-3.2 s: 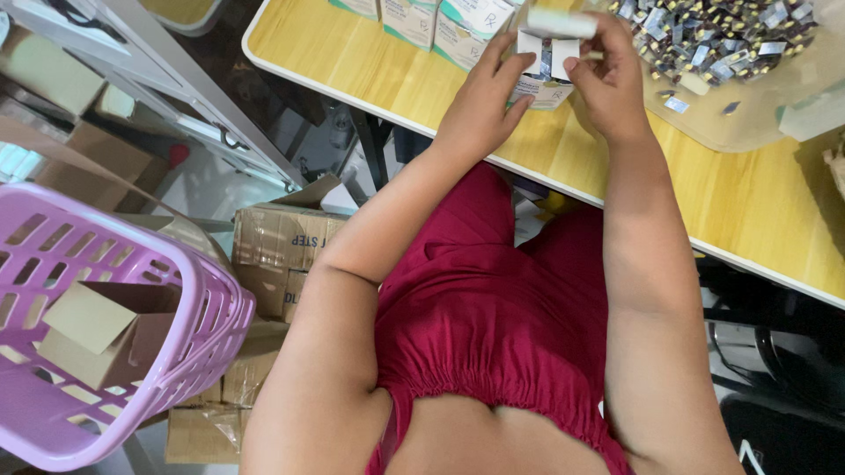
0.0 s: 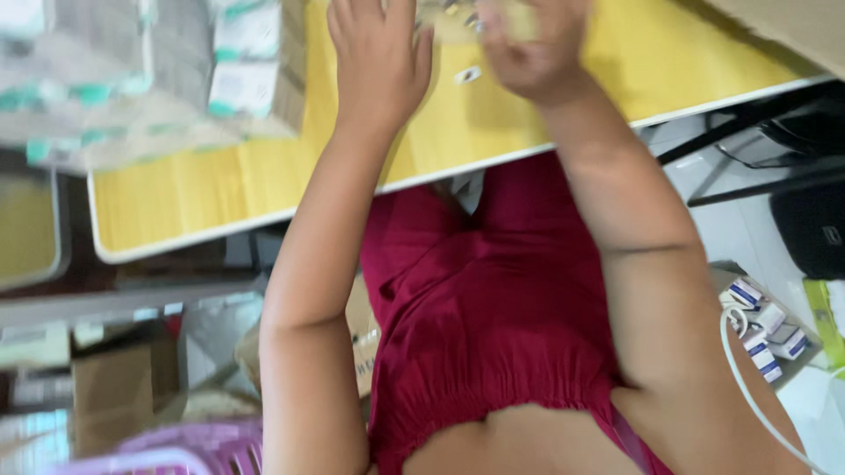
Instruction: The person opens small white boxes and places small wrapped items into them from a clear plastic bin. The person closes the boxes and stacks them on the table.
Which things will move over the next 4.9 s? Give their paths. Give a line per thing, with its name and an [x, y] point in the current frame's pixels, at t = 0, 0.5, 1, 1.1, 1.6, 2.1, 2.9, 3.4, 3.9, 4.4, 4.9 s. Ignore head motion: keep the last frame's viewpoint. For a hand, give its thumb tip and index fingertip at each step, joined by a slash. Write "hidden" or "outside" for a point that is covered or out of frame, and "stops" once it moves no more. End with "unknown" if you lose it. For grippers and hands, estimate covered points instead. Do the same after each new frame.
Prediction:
small white and teal medicine box: hidden hidden hidden outside [414, 45] [393, 65] [387, 81] [384, 91] [382, 96] stops
left hand: [426, 37]/[417, 10] [509, 75]/[517, 63] [496, 53]/[486, 5] [500, 70]/[455, 6] [409, 102]/[373, 33] [351, 46]/[351, 25] [382, 84]/[365, 65] [399, 117]/[355, 68] [370, 136]/[349, 137] [386, 134]/[362, 137] [379, 135]/[363, 138]

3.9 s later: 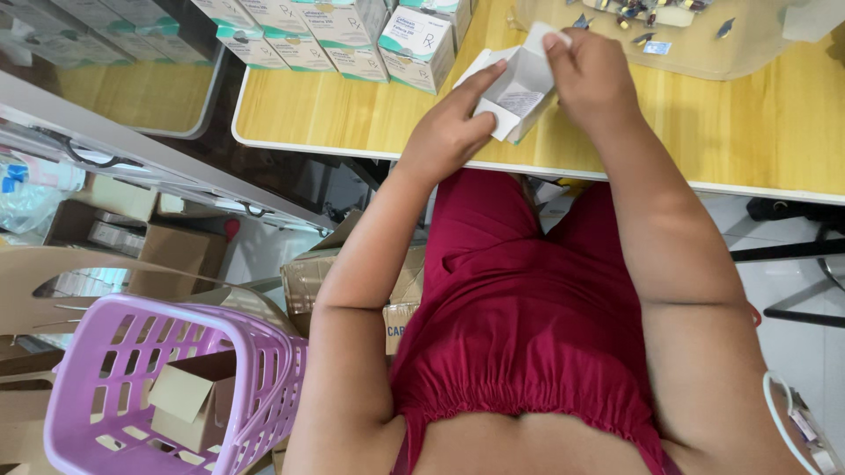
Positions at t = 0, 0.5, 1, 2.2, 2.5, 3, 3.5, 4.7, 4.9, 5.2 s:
small white and teal medicine box: [518, 92] [513, 89] [510, 92] [509, 83] [510, 83] [503, 91] [512, 97] [510, 93] [506, 75] [497, 64]
left hand: [494, 127]/[476, 123] [509, 129]/[487, 126] [501, 129]/[487, 127] [501, 126]/[485, 124] [499, 127]/[485, 126] [491, 130]/[473, 132] [491, 139]/[475, 138] [486, 136]/[497, 95] [502, 118]/[493, 77] [505, 103]/[485, 50]
right hand: [544, 47]/[550, 56] [553, 51]/[559, 48] [506, 111]/[528, 91] [533, 123]/[523, 118] [524, 122]/[518, 107] [535, 112]/[504, 102] [521, 133]/[511, 113] [566, 89]/[536, 79] [677, 40]/[633, 27] [643, 84]/[643, 57]

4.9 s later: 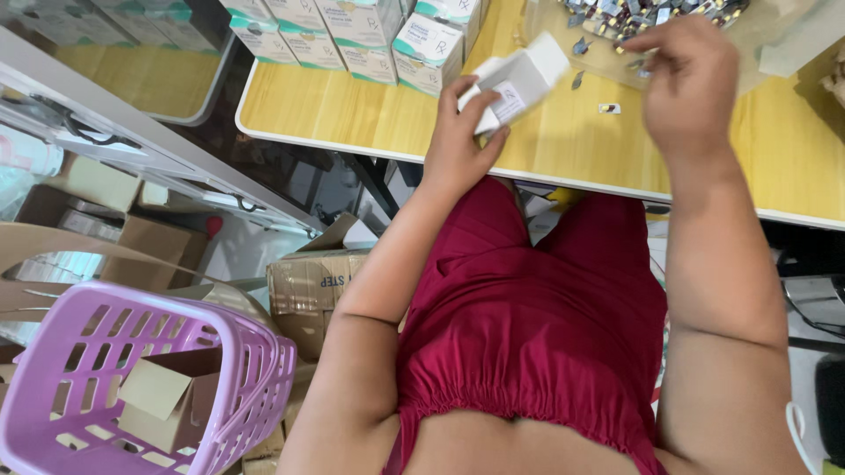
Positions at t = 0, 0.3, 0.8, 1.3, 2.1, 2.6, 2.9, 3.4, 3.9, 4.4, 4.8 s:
small white and teal medicine box: [510, 90] [502, 78] [516, 73] [516, 73] [516, 73] [516, 73] [516, 73] [516, 73] [531, 68] [527, 69] [521, 71]
small foil-wrapped capsule: [609, 108] [609, 108] [579, 99] hidden hidden hidden hidden hidden hidden hidden hidden
bunch of foil-wrapped capsules: hidden hidden hidden hidden hidden [668, 14] [660, 14] [667, 15] [669, 6] [560, 19] [535, 53]
left hand: [502, 131]/[496, 91] [505, 117]/[489, 65] [562, 126]/[573, 112] [588, 78]/[596, 74] [604, 41]/[607, 29] [619, 40]/[639, 27] [631, 9]/outside [528, 53]/[529, 41] [532, 33]/[531, 16] [520, 49]/[518, 47] [518, 49]/[516, 47]
right hand: [671, 64]/[631, 50] [636, 104]/[637, 79] [622, 87]/[622, 85] [636, 17]/[635, 14] [633, 30]/[633, 12] [654, 18]/[661, 2] [648, 25]/[657, 9] [650, 23]/[656, 4] [651, 12]/outside [562, 24]/[566, 4] [532, 64]/[530, 42]

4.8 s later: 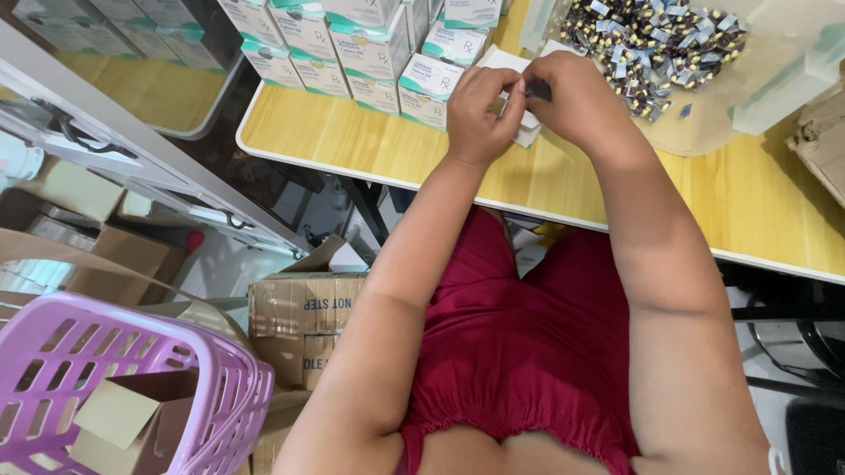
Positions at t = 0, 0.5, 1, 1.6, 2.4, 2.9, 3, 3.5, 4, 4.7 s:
small white and teal medicine box: [523, 106] [526, 103] [523, 100] [525, 105] [524, 100] [534, 96] [534, 95] [540, 88] [552, 80] [540, 103]
small foil-wrapped capsule: hidden hidden hidden [562, 151] [560, 149] [567, 59] hidden hidden hidden hidden
bunch of foil-wrapped capsules: [536, 90] [528, 108] [528, 108] hidden hidden hidden hidden hidden hidden hidden
bunch of foil-wrapped capsules: hidden hidden [637, 52] [558, 58] [533, 99] stops
left hand: [518, 84]/[517, 82] [519, 88]/[517, 89] [517, 87]/[515, 89] [521, 89]/[519, 89] [511, 74]/[504, 75] [513, 83]/[507, 86] [513, 85]/[507, 86] [520, 91]/[517, 89] [531, 114]/[526, 111] [623, 79]/[625, 49]
right hand: [529, 99]/[528, 78] [594, 87]/[639, 46] [620, 52]/[629, 39] [548, 67]/[547, 53] [562, 151]/[562, 133] [565, 69]/[575, 44] [595, 65]/[608, 38] [633, 81]/[650, 57] [638, 40]/[688, 7] [645, 74]/[656, 43]

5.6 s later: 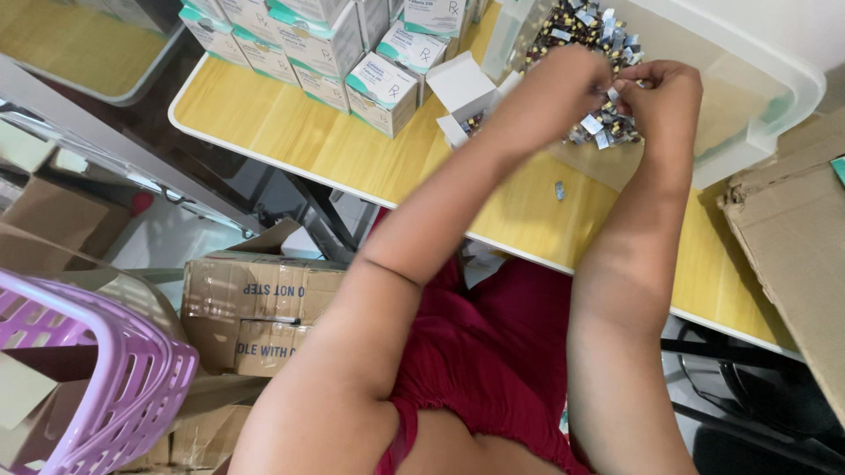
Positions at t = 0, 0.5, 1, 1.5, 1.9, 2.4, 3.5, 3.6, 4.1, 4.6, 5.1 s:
small white and teal medicine box: [475, 113] [475, 113] [475, 113] [475, 113] [475, 113] [475, 113] [475, 113] [475, 113] [475, 113] [475, 113] [517, 98]
small foil-wrapped capsule: [560, 191] [560, 191] [560, 191] [586, 174] hidden hidden hidden hidden hidden hidden hidden
left hand: [592, 104]/[601, 89] [499, 109]/[513, 94] [527, 129]/[544, 116] [570, 188]/[577, 189] [558, 150]/[579, 148] [544, 104]/[545, 97] [459, 63]/[476, 44] [451, 66]/[463, 42] [458, 80]/[478, 64] [498, 92]/[515, 77] [497, 120]/[484, 79]
right hand: [619, 80]/[625, 79] [564, 83]/[562, 73] [564, 69]/[563, 50] [603, 93]/[617, 70] [612, 71]/[623, 54] [604, 72]/[615, 59] [578, 56]/[578, 43] [596, 77]/[606, 57] [578, 110]/[600, 68] [616, 60]/[620, 51] [495, 110]/[495, 92]

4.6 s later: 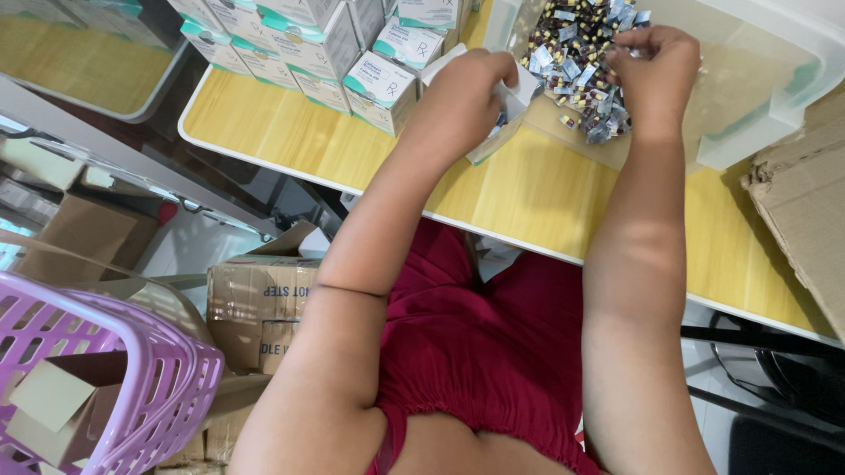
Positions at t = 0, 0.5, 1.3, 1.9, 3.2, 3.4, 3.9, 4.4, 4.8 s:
left hand: [491, 96]/[506, 81] [490, 125]/[475, 84] [582, 109]/[586, 78] [607, 83]/[619, 80] [552, 86]/[563, 63] [593, 119]/[613, 94] [593, 107]/[600, 101] [584, 75]/[596, 64] [492, 119]/[499, 92]
right hand: [615, 53]/[619, 44] [490, 113]/[488, 97] [605, 83]/[623, 43] [644, 55]/[650, 45] [539, 74]/[541, 67] [605, 67]/[612, 41] [627, 69]/[635, 56] [647, 49]/[656, 40] [595, 54]/[601, 37]

